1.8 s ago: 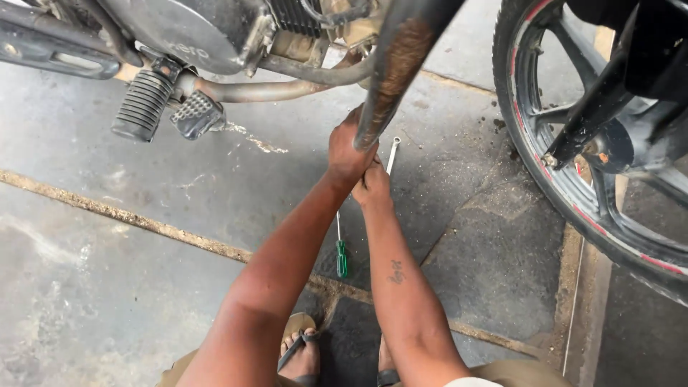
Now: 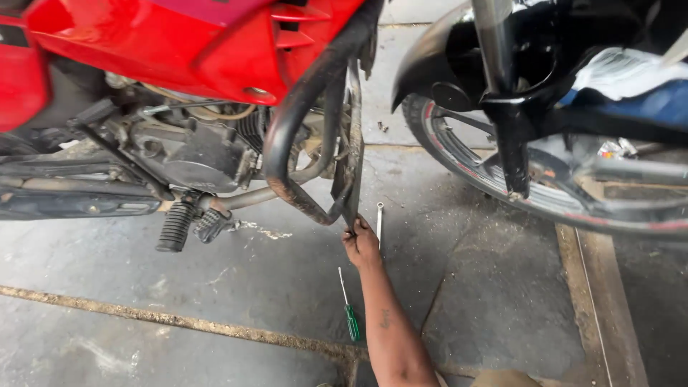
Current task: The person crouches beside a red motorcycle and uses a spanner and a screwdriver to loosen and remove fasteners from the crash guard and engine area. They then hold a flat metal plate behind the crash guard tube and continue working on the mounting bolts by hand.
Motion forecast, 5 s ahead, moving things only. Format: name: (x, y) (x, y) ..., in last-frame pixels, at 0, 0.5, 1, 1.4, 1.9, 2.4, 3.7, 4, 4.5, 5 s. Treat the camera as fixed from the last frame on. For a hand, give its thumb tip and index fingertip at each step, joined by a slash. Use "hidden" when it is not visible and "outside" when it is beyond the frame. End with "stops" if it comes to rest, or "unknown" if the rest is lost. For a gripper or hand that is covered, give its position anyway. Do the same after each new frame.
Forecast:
right hand: (359, 219)/(355, 212) (354, 216)/(349, 209) (355, 212)/(351, 206) (354, 214)/(352, 205) (347, 220)/(342, 212) (350, 216)/(344, 208) (348, 224)/(344, 215) (354, 223)/(351, 213) (349, 226)/(345, 218) (346, 232)/(340, 224)

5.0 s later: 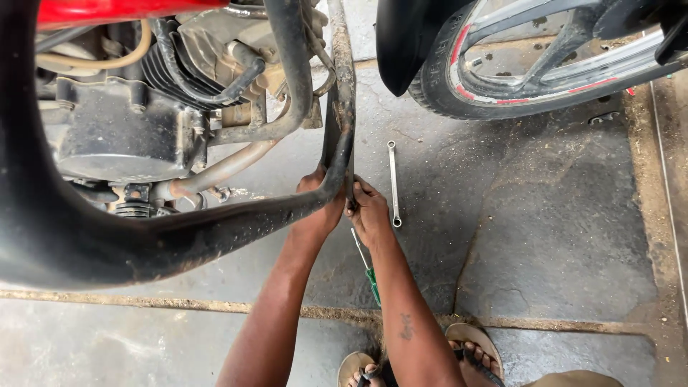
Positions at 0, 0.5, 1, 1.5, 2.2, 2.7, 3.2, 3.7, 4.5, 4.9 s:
flat dark metal plate: (337, 129) (340, 126) (348, 114) (357, 105) (353, 99) (354, 104) (359, 107) (354, 113) (334, 135) (346, 130)
left hand: (341, 179)/(340, 171) (335, 168)/(327, 157) (339, 166)/(336, 149) (356, 157)/(345, 158) (356, 149)/(346, 161) (357, 148)/(347, 160) (348, 161)/(346, 145) (310, 145)/(338, 142) (332, 139)/(319, 136) (333, 144)/(324, 148)
right hand: (357, 183)/(348, 174) (357, 181)/(344, 175) (363, 177)/(353, 173) (376, 165)/(369, 156) (372, 148)/(365, 137) (373, 153)/(366, 144) (379, 159)/(371, 150) (367, 164)/(363, 156) (328, 194)/(327, 197) (360, 181)/(354, 181)

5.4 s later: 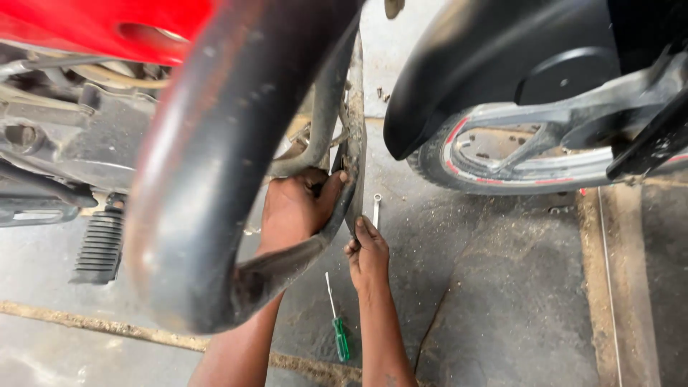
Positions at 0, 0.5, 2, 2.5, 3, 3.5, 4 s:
flat dark metal plate: (350, 167) (345, 169) (337, 178) (334, 177) (331, 180) (338, 172) (347, 162)
left hand: (339, 181)/(326, 180) (335, 181)/(323, 190) (332, 183)/(323, 184) (332, 186)/(318, 184) (322, 202)/(316, 202) (331, 229)/(316, 228) (335, 229)/(328, 226)
right hand: (361, 221)/(357, 215) (357, 222)/(354, 215) (322, 235)/(319, 239) (334, 230)/(326, 232) (319, 230)/(312, 234) (340, 226)/(339, 217) (348, 217)/(348, 208)

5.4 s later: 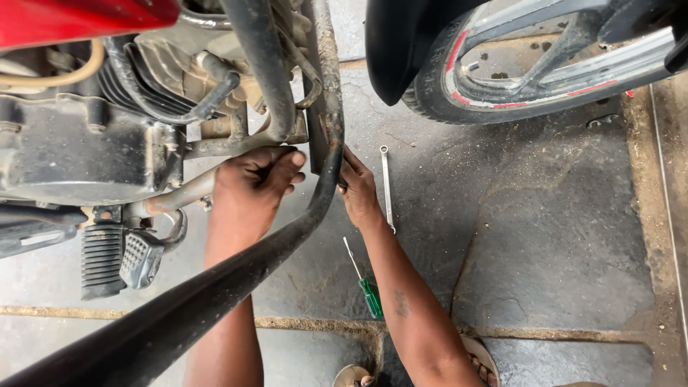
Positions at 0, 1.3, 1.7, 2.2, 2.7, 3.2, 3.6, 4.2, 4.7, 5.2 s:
flat dark metal plate: (320, 108) (318, 112) (320, 112) (318, 133) (313, 154) (315, 129) (335, 116) (325, 104) (325, 106) (323, 114)
left hand: (296, 157)/(299, 159) (312, 157)/(306, 169) (314, 153)/(310, 162) (310, 152)/(301, 164) (304, 137)/(294, 151) (312, 150)/(271, 120) (312, 153)/(264, 125) (323, 173)/(276, 125) (329, 160)/(272, 152) (321, 164)/(306, 180)
right hand: (338, 158)/(334, 143) (329, 182)/(333, 152) (327, 190)/(334, 161) (303, 217)/(310, 198) (324, 211)/(328, 185) (325, 203)/(336, 173) (362, 167)/(354, 154) (348, 148)/(338, 136) (350, 145)/(340, 133) (338, 159)/(329, 146)

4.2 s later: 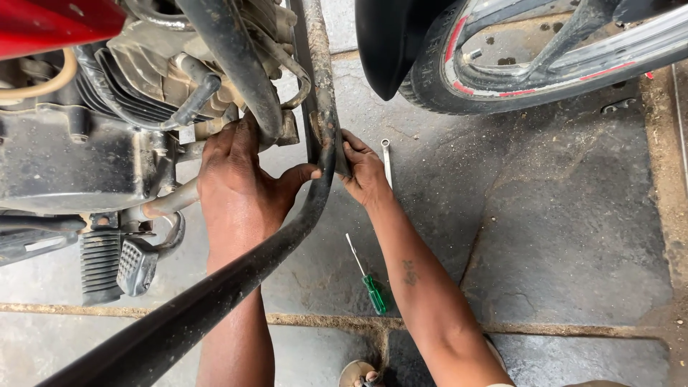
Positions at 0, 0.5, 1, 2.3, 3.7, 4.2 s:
flat dark metal plate: (324, 97) (324, 98) (319, 108) (327, 115) stops
left hand: (316, 171)/(265, 123) (322, 157)/(263, 151) (314, 161)/(300, 178) (321, 164)/(307, 181) stops
right hand: (349, 141)/(338, 130) (350, 138)/(340, 126) (339, 153)/(329, 140) (337, 160)/(329, 157) (348, 160)/(338, 151) (348, 160)/(338, 152)

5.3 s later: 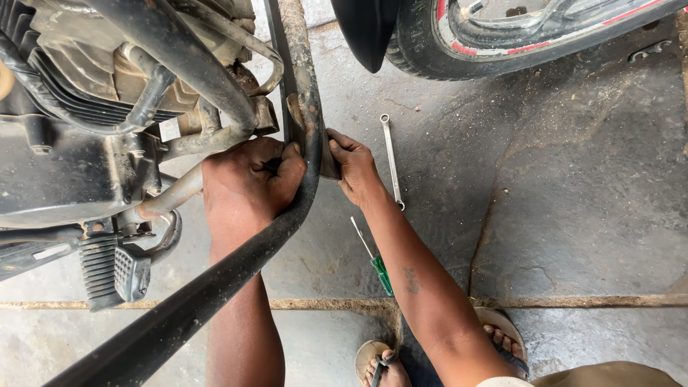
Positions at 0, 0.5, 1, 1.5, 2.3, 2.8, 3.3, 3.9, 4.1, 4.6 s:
flat dark metal plate: (303, 97) (297, 95) (296, 94) (298, 88) (294, 83) (295, 90) (308, 96) (300, 97) (298, 98) (291, 99)
left hand: (291, 151)/(279, 164) (289, 149)/(278, 158) (290, 149)/(278, 163) (293, 158)/(281, 162) (289, 155)/(282, 168) (287, 155)/(280, 166) (274, 257)/(260, 208) (299, 259)/(249, 207) (288, 274)/(225, 212) (287, 297)/(226, 243)
right hand: (333, 140)/(323, 132) (332, 140)/(320, 133) (331, 145)/(319, 137) (328, 131)/(318, 121) (326, 137)/(318, 113) (310, 153)/(314, 124) (317, 146)/(326, 113) (319, 146)/(323, 120) (318, 157)/(314, 149) (304, 162)/(312, 128)

